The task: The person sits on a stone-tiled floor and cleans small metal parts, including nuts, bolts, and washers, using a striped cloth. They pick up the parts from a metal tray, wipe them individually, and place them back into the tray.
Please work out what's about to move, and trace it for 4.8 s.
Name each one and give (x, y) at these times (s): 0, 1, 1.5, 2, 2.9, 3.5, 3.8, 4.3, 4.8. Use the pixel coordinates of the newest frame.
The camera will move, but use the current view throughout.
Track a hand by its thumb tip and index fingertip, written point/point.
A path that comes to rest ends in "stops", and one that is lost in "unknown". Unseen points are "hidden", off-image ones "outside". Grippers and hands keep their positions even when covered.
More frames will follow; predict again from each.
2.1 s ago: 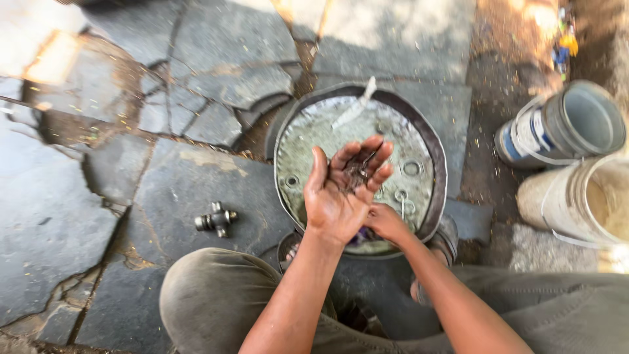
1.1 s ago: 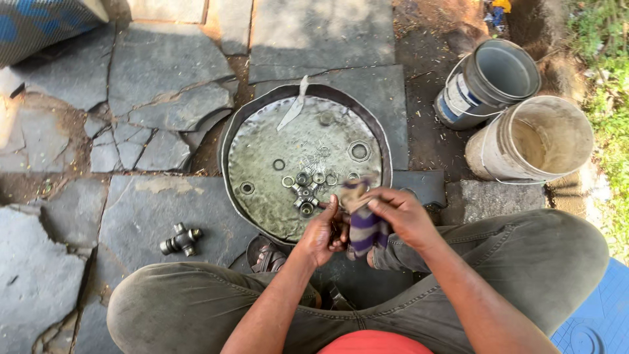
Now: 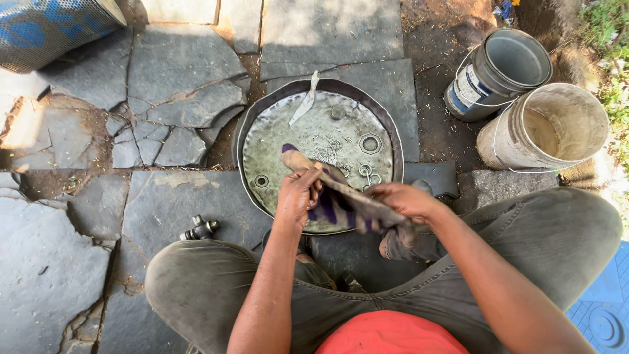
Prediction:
purple and grey striped cloth: (339, 197) (371, 184) (410, 154) (526, 75) (517, 78) (338, 194) (305, 165) (333, 193) (311, 183)
left hand: (318, 165)/(315, 184) (287, 163)/(297, 177) (282, 159)/(292, 172) (277, 168)/(285, 181) (290, 156)/(298, 169) (310, 170)/(311, 188) (316, 164)/(317, 181) (326, 175)/(329, 175) (270, 154)/(273, 166)
right hand: (381, 209)/(364, 199) (364, 226)/(354, 174) (443, 109)/(398, 115) (543, 63)/(540, 57) (557, 24)/(550, 24) (348, 194)/(352, 166) (336, 215)/(343, 175) (338, 189)/(337, 180) (349, 187)/(344, 178)

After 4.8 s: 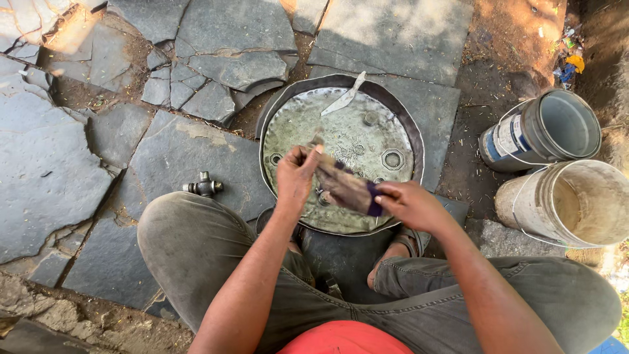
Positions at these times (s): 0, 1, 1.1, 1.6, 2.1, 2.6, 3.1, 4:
purple and grey striped cloth: (346, 187) (348, 189) (368, 205) (397, 208) (398, 208) (399, 221) (409, 225) (404, 221)
left hand: (317, 147)/(316, 160) (326, 150)/(313, 168) (331, 148)/(318, 167) (330, 127)/(330, 141) (335, 150)/(334, 162) (329, 163)/(331, 167) (360, 165)/(383, 181) (407, 195)/(411, 154)
right hand: (381, 202)/(378, 193) (394, 207)/(389, 195) (418, 217)/(408, 205) (398, 224)/(397, 197) (413, 204)/(401, 193) (410, 199)/(389, 191) (393, 192)/(391, 197) (406, 195)/(383, 187)

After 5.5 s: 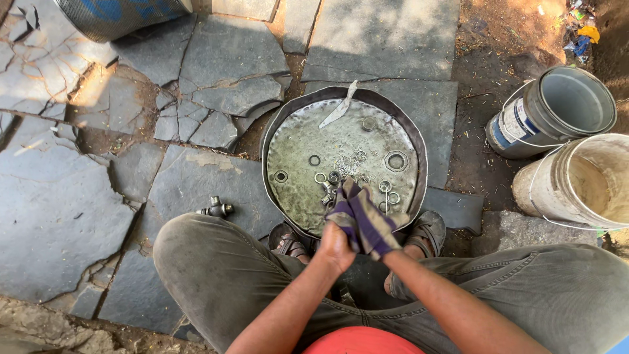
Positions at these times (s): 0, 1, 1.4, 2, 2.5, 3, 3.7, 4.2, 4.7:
purple and grey striped cloth: (362, 216) (351, 196) (369, 189) (379, 195) (388, 195) (393, 191) (398, 188) (388, 199) (387, 201)
left hand: (344, 207)/(361, 202) (332, 169)/(351, 173) (334, 179)/(352, 171) (356, 194)/(359, 181) (347, 186)/(351, 183) (357, 191)/(359, 182) (344, 181)/(352, 180) (358, 189)/(366, 184) (360, 195)/(358, 189)
right hand: (365, 189)/(352, 181) (352, 196)/(349, 184) (362, 174)/(358, 148) (367, 194)/(374, 173) (397, 170)/(389, 164) (394, 177)/(389, 170) (390, 175)/(389, 168) (374, 189)/(374, 183) (369, 192)/(370, 186)

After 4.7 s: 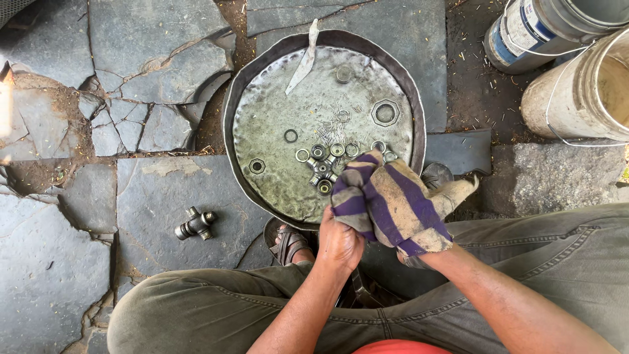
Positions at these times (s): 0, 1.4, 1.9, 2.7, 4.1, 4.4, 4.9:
purple and grey striped cloth: (391, 205) (397, 196) (408, 185) (406, 192) (397, 196) (408, 185) (406, 195)
left hand: (355, 201)/(351, 188) (367, 202)/(363, 183) (345, 199)/(347, 183) (357, 194)/(360, 182) (340, 190)/(340, 181) (361, 202)/(364, 188) (362, 200)/(356, 184)
right hand: (366, 201)/(366, 191) (376, 201)/(363, 163) (397, 188)/(399, 161) (384, 209)/(372, 180) (378, 198)/(373, 162) (384, 192)/(381, 155) (375, 196)/(371, 157)

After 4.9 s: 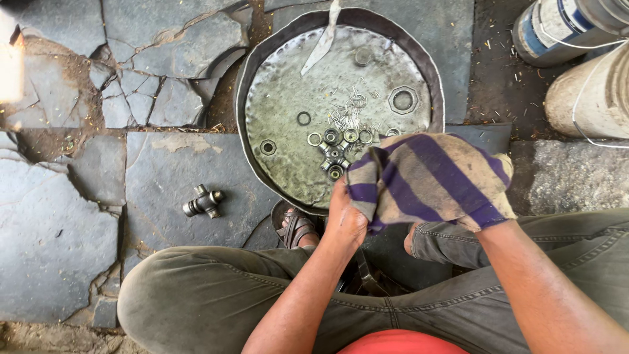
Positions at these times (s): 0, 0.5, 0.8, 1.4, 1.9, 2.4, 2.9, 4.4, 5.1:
left hand: (377, 186)/(371, 170) (381, 178)/(383, 165) (382, 178)/(383, 166) (379, 181)/(382, 173) (385, 179)/(390, 171) (388, 179)/(389, 166) (384, 182)/(383, 165) (336, 171)/(361, 151) (315, 170)/(350, 153)
right hand: (394, 181)/(391, 141) (394, 186)/(393, 146) (390, 188)/(390, 153) (384, 195)/(382, 168) (396, 194)/(385, 158) (407, 201)/(398, 175) (397, 187)/(389, 146) (410, 166)/(411, 135) (432, 159)/(440, 135)

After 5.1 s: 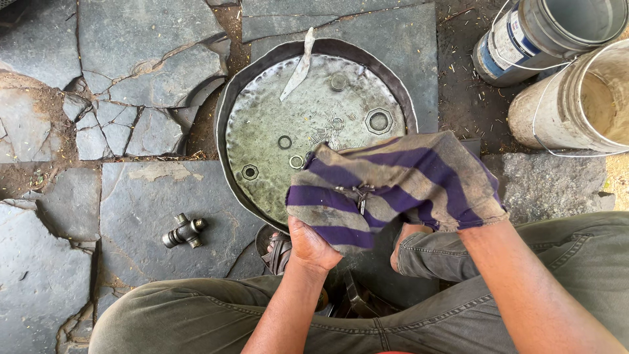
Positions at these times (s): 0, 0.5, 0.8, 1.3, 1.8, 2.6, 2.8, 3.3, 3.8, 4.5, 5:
purple and grey striped cloth: (395, 189) (397, 188) (384, 193) (327, 186) (338, 200) (325, 195) (330, 204) (328, 198) (325, 196) (322, 194) (327, 194)
bunch of small metal needle rollers: (361, 197) (363, 194) (365, 203) (332, 190) (360, 195) (353, 194) (351, 194) (349, 191) (346, 189) (334, 197) (336, 200)
left hand: (299, 191)/(331, 172) (308, 190)/(337, 177) (309, 198)/(342, 185) (269, 201)/(305, 180) (297, 199)/(335, 184) (301, 195)/(334, 181) (300, 196)/(336, 183) (299, 196)/(337, 181) (293, 193)/(329, 176) (291, 190)/(329, 171) (300, 194)/(335, 177)
right hand: (409, 175)/(416, 151) (399, 169)/(393, 151) (407, 163)/(404, 155) (366, 240)/(369, 230) (382, 213)/(395, 157) (346, 248)/(345, 193) (352, 242)/(354, 188) (346, 263)/(343, 193) (346, 249)/(360, 174) (337, 257)/(340, 186) (336, 260)/(335, 195)

